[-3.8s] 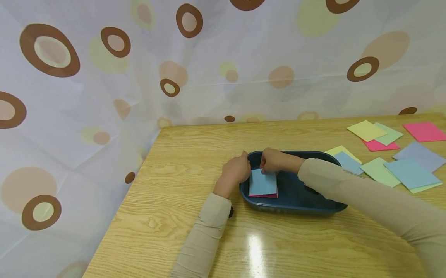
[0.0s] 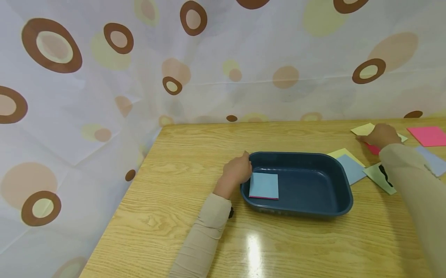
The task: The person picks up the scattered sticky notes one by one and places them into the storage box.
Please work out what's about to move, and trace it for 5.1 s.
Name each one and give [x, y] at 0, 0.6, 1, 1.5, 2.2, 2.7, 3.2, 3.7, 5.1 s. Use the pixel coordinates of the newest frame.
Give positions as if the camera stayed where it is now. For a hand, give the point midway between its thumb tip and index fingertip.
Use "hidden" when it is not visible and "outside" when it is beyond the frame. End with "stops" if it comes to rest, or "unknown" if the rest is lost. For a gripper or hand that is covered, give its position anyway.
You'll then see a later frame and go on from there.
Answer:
yellow sticky note pad: [365, 130] [366, 132] [367, 133] [369, 134] [340, 124] [289, 145] [287, 169] [274, 180] [264, 186]

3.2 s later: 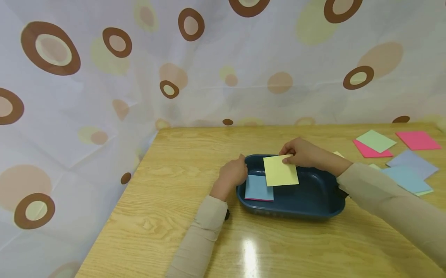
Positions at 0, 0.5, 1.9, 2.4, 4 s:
yellow sticky note pad: [281, 170] [269, 182] [259, 188] stops
blue sticky note pad: [408, 180] [408, 180] [408, 180] [408, 180] [372, 154]
right hand: [283, 160] [272, 170] [266, 176] [291, 152] [381, 142]

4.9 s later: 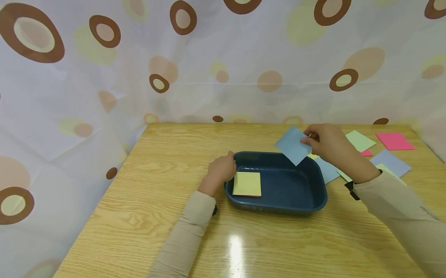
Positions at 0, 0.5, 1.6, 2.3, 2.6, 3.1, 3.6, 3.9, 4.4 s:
blue sticky note pad: [295, 145] [271, 163] [247, 181] stops
right hand: [303, 140] [277, 153] [253, 170] [253, 173] [253, 174] [246, 177] [240, 180] [243, 180] [247, 182]

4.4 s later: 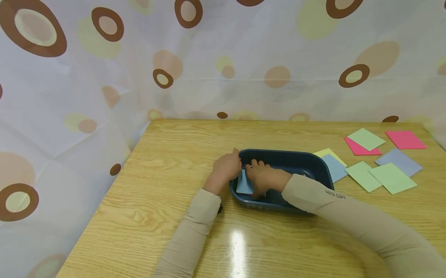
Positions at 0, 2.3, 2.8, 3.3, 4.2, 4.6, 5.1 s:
green sticky note pad: [366, 139] hidden [345, 122] [316, 134] [289, 172] [289, 183] [284, 186]

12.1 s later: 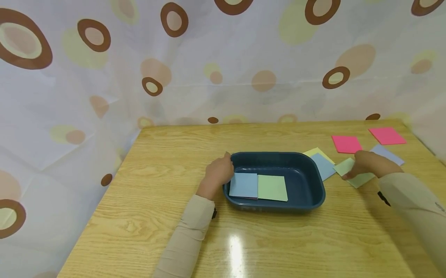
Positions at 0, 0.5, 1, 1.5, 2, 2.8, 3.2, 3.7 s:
green sticky note pad: [353, 172] [346, 159] [339, 148] [287, 166] [281, 174] [273, 186] stops

